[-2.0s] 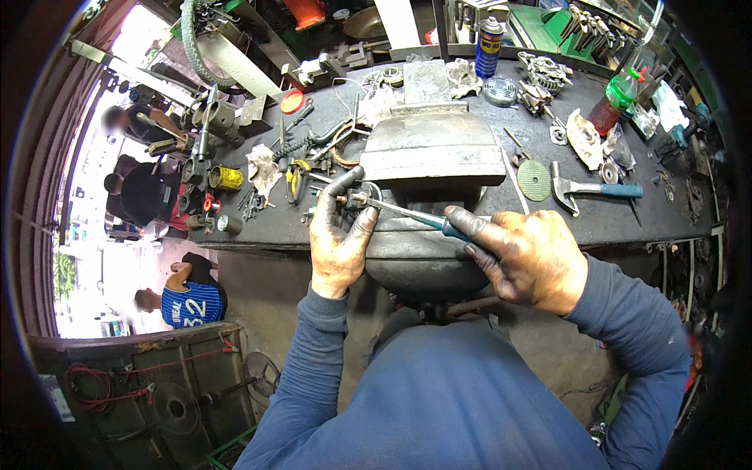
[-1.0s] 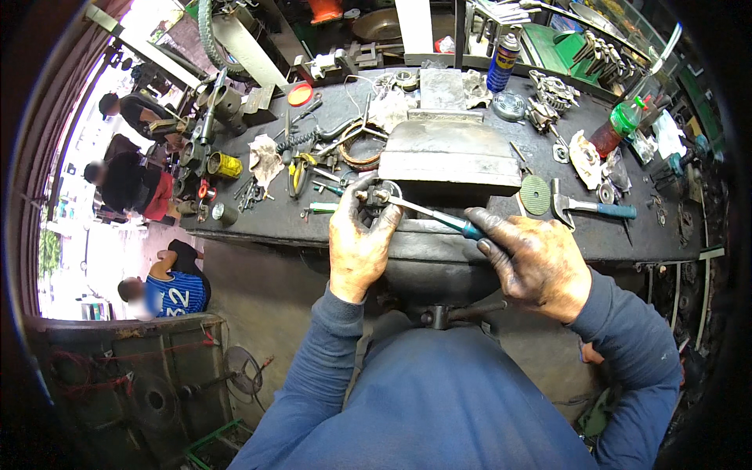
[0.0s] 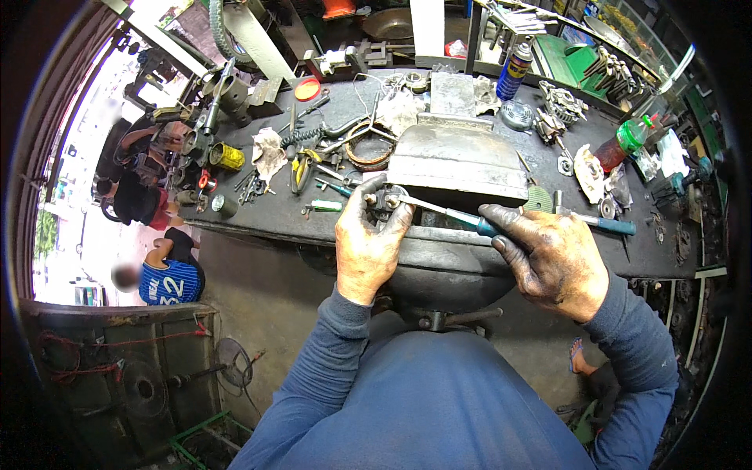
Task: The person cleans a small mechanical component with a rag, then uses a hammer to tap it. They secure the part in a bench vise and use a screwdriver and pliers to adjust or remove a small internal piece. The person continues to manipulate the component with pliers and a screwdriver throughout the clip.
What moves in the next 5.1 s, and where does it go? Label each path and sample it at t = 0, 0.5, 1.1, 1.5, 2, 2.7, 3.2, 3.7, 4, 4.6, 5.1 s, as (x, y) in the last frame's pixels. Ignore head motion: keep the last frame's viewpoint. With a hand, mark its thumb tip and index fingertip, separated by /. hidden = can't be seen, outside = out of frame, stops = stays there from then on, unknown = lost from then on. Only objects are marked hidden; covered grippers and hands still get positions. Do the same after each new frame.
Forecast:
teal-handled flat screwdriver: (468, 219) (467, 216) (462, 206) (466, 205) (474, 216) (462, 231) (456, 237) (451, 239) (451, 240) (471, 222) (469, 197)
left hand: (406, 207)/(388, 178) (407, 206)/(388, 177) (405, 206)/(388, 177) (406, 207)/(390, 178) (410, 211)/(391, 176) (414, 206)/(393, 179) (418, 207)/(396, 182) (422, 206)/(398, 180) (423, 208)/(399, 178) (411, 205)/(391, 174) (402, 208)/(386, 177)
right hand: (505, 246)/(489, 210) (502, 241)/(489, 206) (503, 224)/(490, 202) (498, 219)/(482, 197) (511, 232)/(493, 210) (495, 255)/(485, 223) (491, 277)/(478, 232) (486, 284)/(471, 237) (478, 285)/(470, 242) (493, 250)/(487, 216) (500, 211)/(486, 187)

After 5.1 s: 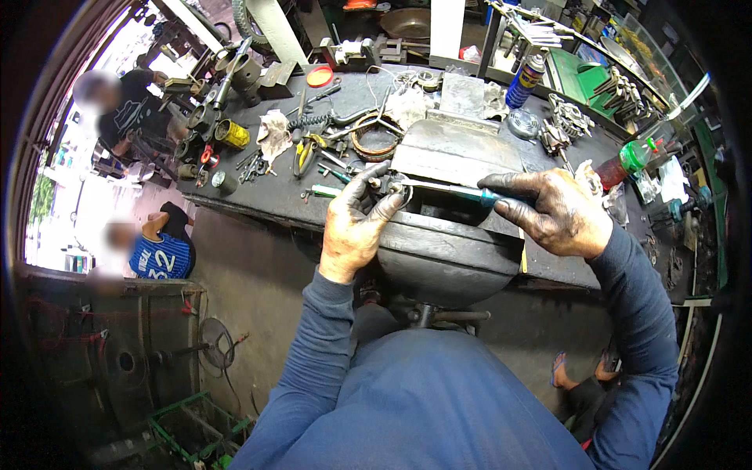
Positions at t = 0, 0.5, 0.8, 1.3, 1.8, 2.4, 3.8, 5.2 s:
teal-handled flat screwdriver: (469, 193) (472, 190) (473, 189) (459, 190) (463, 195) (464, 195) (459, 190) (459, 217)
left hand: (402, 198)/(389, 167) (399, 206)/(388, 170) (399, 206)/(389, 169) (381, 202)/(370, 172) (381, 200)/(372, 169) (381, 201)/(371, 170) (389, 202)/(377, 175) (384, 201)/(387, 183)
right hand: (498, 209)/(486, 186) (505, 201)/(491, 183) (506, 203)/(490, 183) (496, 194)/(479, 180) (496, 204)/(481, 189) (500, 206)/(485, 190) (495, 203)/(477, 183) (502, 231)/(478, 207)

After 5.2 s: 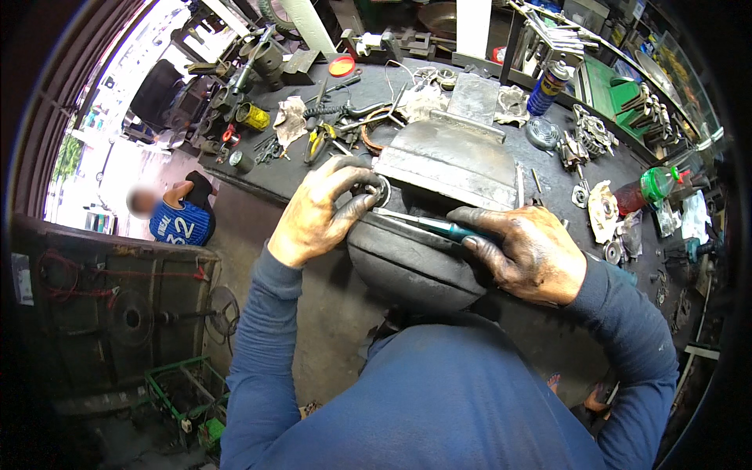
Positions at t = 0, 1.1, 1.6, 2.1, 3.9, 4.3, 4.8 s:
teal-handled flat screwdriver: (437, 226) (429, 230) (459, 220) (448, 192) (446, 199) (452, 204) (443, 205)
left hand: (369, 200)/(374, 182) (378, 204)/(386, 178) (380, 200)/(382, 178) (376, 200)/(365, 171) (378, 212)/(365, 183) (365, 203)/(372, 180) (359, 201)/(362, 184)
right hand: (480, 247)/(460, 218) (468, 283)/(447, 233) (478, 249)/(478, 218) (479, 210)/(467, 186) (484, 214)/(473, 191) (484, 221)/(476, 197) (487, 226)/(467, 199)

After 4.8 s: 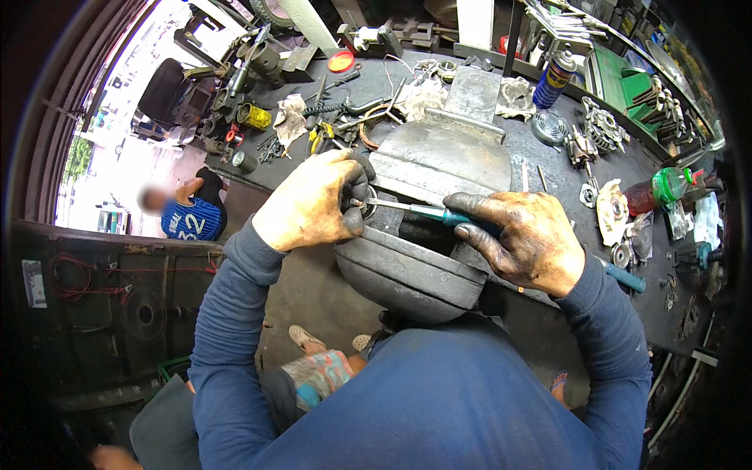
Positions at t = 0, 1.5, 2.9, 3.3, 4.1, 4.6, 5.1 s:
teal-handled flat screwdriver: (432, 213) (473, 208) (441, 198) (435, 191) (429, 187) (431, 196) (431, 194)
yellow-handled long-nose pliers: (321, 136) (324, 131) (315, 286) (318, 278) (329, 285) (336, 284) (326, 279)
left hand: (348, 208)/(350, 192) (334, 139)/(319, 140) (336, 313)/(321, 303) (340, 297)/(323, 298) (355, 308)/(336, 302) (360, 303)/(345, 305) (352, 302)/(333, 294)
right hand: (478, 235)/(458, 207) (486, 234)/(487, 203) (469, 218)/(462, 192) (463, 210)/(458, 186) (462, 206)/(454, 177) (468, 216)/(455, 187) (469, 214)/(457, 186)

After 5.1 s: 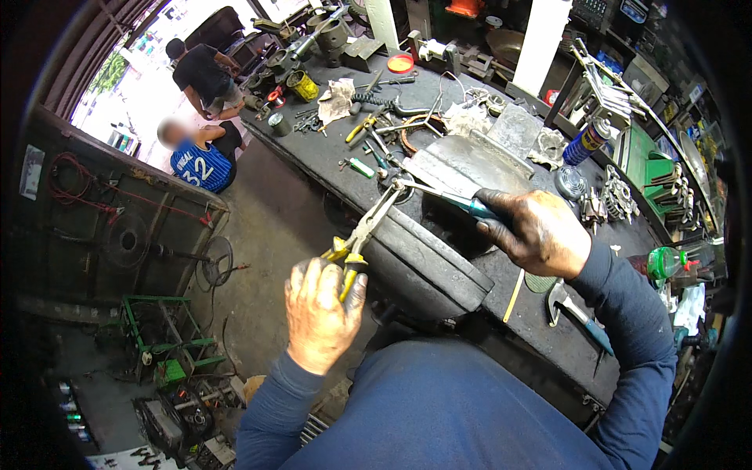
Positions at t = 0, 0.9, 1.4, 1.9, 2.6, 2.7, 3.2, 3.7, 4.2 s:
yellow-handled long-nose pliers: (355, 243) (359, 245) (358, 245) (364, 248) (374, 246) (375, 246) (360, 242) (362, 242) (371, 244)
left hand: (356, 281)/(341, 268) (364, 280)/(351, 271) (360, 282)/(347, 270) (370, 282)/(356, 274) (383, 279)/(372, 271) (386, 278)/(372, 270) (369, 277)/(350, 263) (366, 280)/(350, 265) (381, 290)/(365, 274)
right hand: (490, 229)/(485, 202) (487, 227)/(480, 206) (484, 229)/(481, 205) (485, 237)/(479, 210) (474, 236)/(469, 226) (472, 239)/(468, 227) (479, 228)/(475, 203) (481, 234)/(476, 205) (475, 235)/(471, 211)

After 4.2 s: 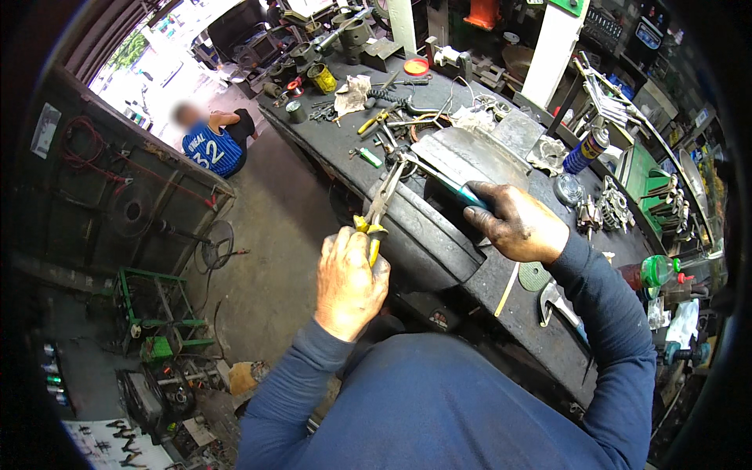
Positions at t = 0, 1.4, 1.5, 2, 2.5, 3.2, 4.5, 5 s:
teal-handled flat screwdriver: (456, 188) (533, 263) (532, 262) (501, 250) stops
yellow-handled long-nose pliers: (374, 217) (373, 219) (375, 219) (393, 224) (410, 231) (394, 240) (401, 252) (392, 250)
left hand: (379, 263)/(365, 246) (381, 270)/(363, 256) (387, 266)/(368, 257) (408, 266)/(379, 213) (391, 246)/(413, 216) (382, 240)/(394, 223) (417, 145)/(430, 168) (412, 139)/(430, 172)
right hand: (471, 214)/(469, 195) (527, 281)/(538, 275) (525, 277)/(539, 267) (463, 312)/(465, 294) (401, 278)/(426, 260) (356, 270)/(409, 263) (369, 274)/(394, 265) (359, 269)/(381, 263)

